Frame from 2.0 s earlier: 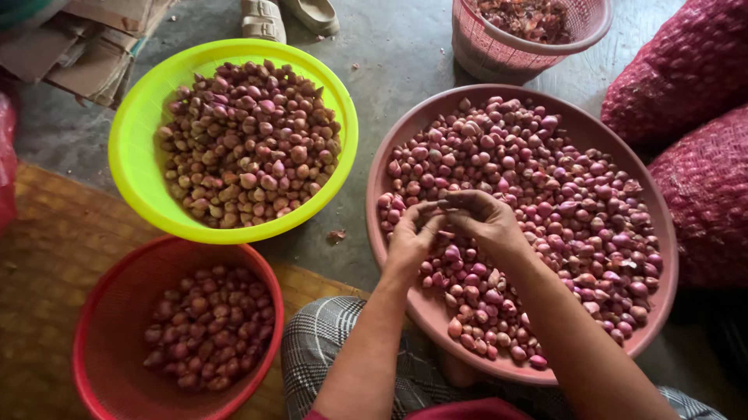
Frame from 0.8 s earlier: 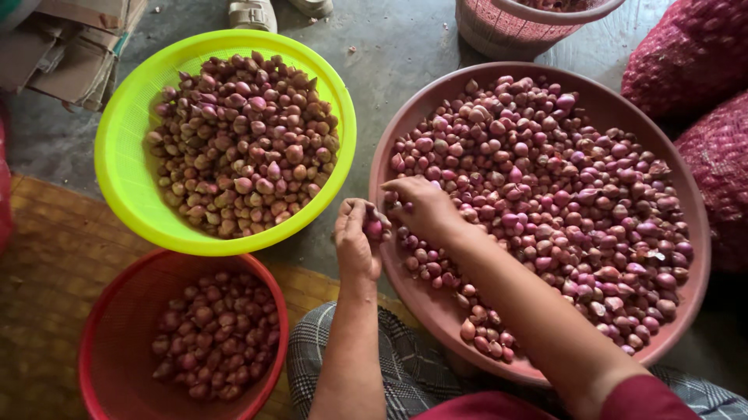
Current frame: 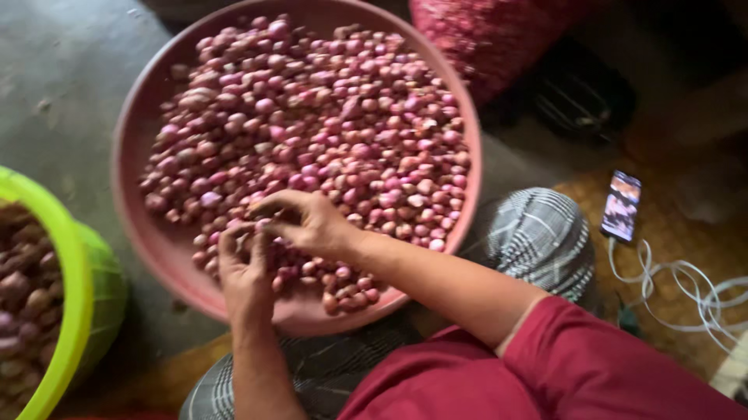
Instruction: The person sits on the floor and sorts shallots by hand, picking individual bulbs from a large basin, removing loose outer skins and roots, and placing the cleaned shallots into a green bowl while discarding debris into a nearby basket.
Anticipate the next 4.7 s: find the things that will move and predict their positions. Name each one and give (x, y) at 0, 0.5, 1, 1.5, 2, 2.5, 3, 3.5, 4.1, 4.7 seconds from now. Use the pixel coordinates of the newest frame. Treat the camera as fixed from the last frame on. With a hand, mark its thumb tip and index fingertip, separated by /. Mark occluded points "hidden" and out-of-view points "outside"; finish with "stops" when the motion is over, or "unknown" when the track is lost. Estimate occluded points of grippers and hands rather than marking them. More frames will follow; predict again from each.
handful of shallots: (247, 244) (255, 245) (252, 248) (256, 248) (254, 249) (259, 250) (255, 252) (262, 253) (281, 245) (249, 254)
left hand: (262, 231)/(257, 229) (266, 233)/(267, 228) (275, 236)/(264, 233) (278, 237)/(269, 230) (289, 245)/(268, 234) (293, 244)/(272, 229) (285, 244)/(266, 232) (296, 244)/(275, 232) (313, 239)/(292, 224) (226, 238)/(235, 238)
right hand: (265, 225)/(254, 206) (274, 222)/(258, 211) (275, 236)/(249, 198) (272, 228)/(251, 197) (271, 228)/(249, 203) (279, 238)/(256, 210) (285, 242)/(272, 232) (282, 238)/(280, 230) (302, 217)/(291, 209) (246, 191)/(241, 185)

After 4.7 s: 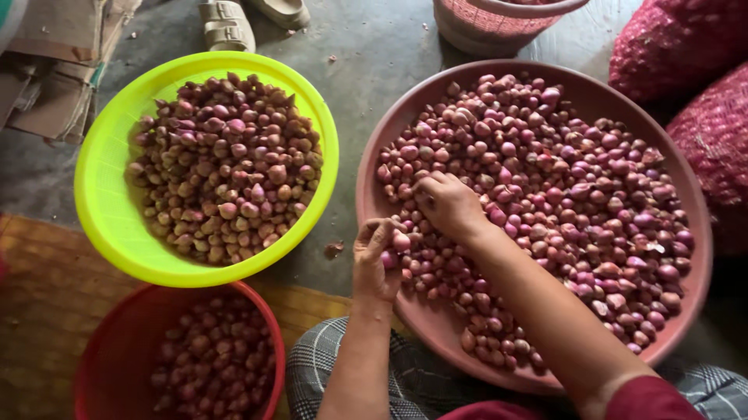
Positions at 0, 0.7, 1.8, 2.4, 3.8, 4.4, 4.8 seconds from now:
handful of shallots: (395, 247) (391, 245) (387, 235) (389, 236) (402, 245) (441, 246) (416, 238)
left hand: (387, 224)/(393, 227) (380, 218)/(388, 218) (368, 213)/(379, 212) (372, 212)/(381, 209) (396, 217)/(401, 212) (457, 232)/(462, 225) (403, 225)/(416, 205)
right hand: (417, 196)/(418, 189) (416, 197)/(429, 186) (431, 240)/(423, 232) (458, 190)/(457, 192) (439, 233)/(426, 216) (465, 217)/(462, 203) (431, 178)/(424, 163)

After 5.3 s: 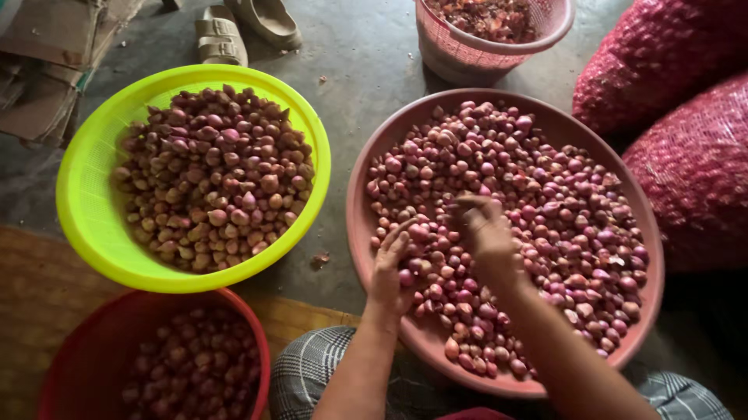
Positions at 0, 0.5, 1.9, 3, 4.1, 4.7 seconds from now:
handful of shallots: (413, 257) (398, 254) (398, 256) hidden hidden hidden
left hand: (403, 237)/(414, 221) (383, 232)/(401, 215) (374, 219)/(389, 208) (388, 325)/(395, 303) (460, 289)/(447, 243) (464, 297)/(462, 274)
right hand: (471, 217)/(462, 205) (469, 217)/(461, 203) (397, 277)/(387, 226) (482, 231)/(484, 211) (446, 237)/(444, 202) (524, 252)/(521, 237)

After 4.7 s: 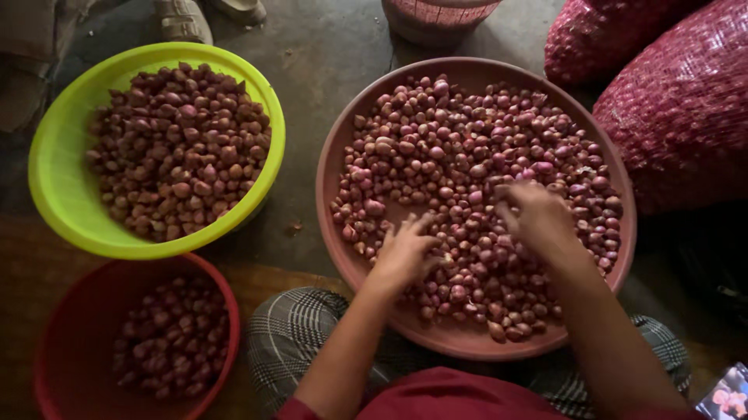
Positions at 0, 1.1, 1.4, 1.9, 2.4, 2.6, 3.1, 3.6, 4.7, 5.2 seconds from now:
handful of shallots: hidden (410, 224) (411, 227) (406, 240) (408, 242) (404, 239) (414, 235) (422, 239) hidden hidden
left hand: (442, 257)/(440, 236) (402, 211)/(413, 206) (408, 212)/(414, 207) (400, 207)/(410, 220) (403, 207)/(414, 204) (392, 205)/(399, 208) (417, 211)/(424, 201) (424, 216)/(431, 211) (310, 240)/(291, 214) (379, 219)/(384, 215)
right hand: (496, 209)/(494, 195) (455, 179)/(451, 177) (449, 206)/(436, 197) (410, 149)/(399, 133) (403, 177)/(403, 153) (385, 152)/(380, 133) (429, 205)/(427, 195) (437, 209)/(434, 194) (439, 201)/(433, 181) (439, 213)/(432, 198)

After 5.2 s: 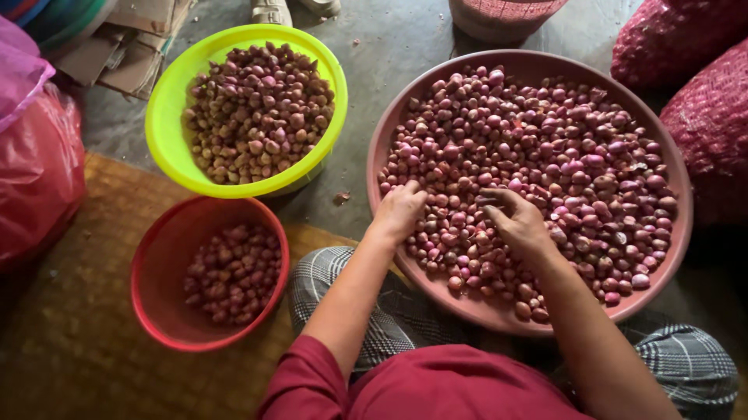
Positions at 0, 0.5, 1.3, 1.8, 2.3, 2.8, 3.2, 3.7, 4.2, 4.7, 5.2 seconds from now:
handful of shallots: hidden hidden hidden (428, 214) (425, 211) (431, 212) (425, 217) (421, 223) (410, 214) (417, 220) (414, 212)
left hand: (421, 202)/(426, 199) (423, 206)/(431, 199) (408, 205)/(413, 201) (446, 219)/(444, 200) (436, 207)/(434, 193) (406, 188)/(440, 189) (425, 195)/(430, 186) (418, 203)/(423, 194) (405, 192)/(408, 186) (418, 190)/(422, 189) (413, 191)/(414, 184)
right hand: (480, 201)/(475, 186) (475, 192)/(472, 178) (484, 180)/(476, 172) (446, 201)/(444, 201) (458, 164)/(459, 143) (438, 169)/(434, 155) (443, 165)/(441, 154) (503, 161)/(505, 153) (493, 247)/(483, 224) (448, 187)/(444, 177) (451, 220)/(447, 208)

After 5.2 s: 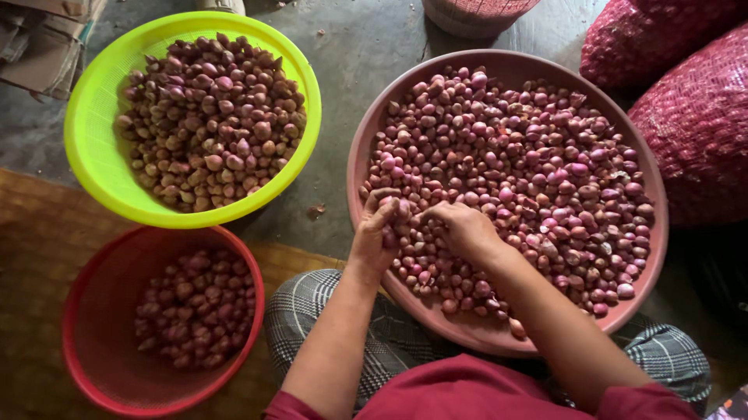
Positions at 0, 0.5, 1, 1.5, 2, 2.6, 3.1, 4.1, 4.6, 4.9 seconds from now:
handful of shallots: (393, 219) (379, 215) (394, 219) (402, 221) (407, 222) (409, 227) (420, 232) hidden hidden hidden
left hand: (391, 198)/(392, 190) (367, 192)/(374, 183) (386, 197)/(389, 196) (420, 209)/(412, 209) (426, 215)/(426, 208) (425, 217)/(430, 209) (414, 204)/(424, 208) (201, 251)/(141, 241) (398, 160)/(405, 145) (381, 180)/(382, 172)
right hand: (430, 225)/(426, 214) (456, 198)/(444, 194) (438, 204)/(428, 200) (435, 209)/(426, 202) (440, 203)/(438, 204) (442, 205)/(441, 192) (444, 203)/(434, 171) (484, 154)/(446, 141) (439, 239)/(433, 225) (449, 206)/(442, 193)

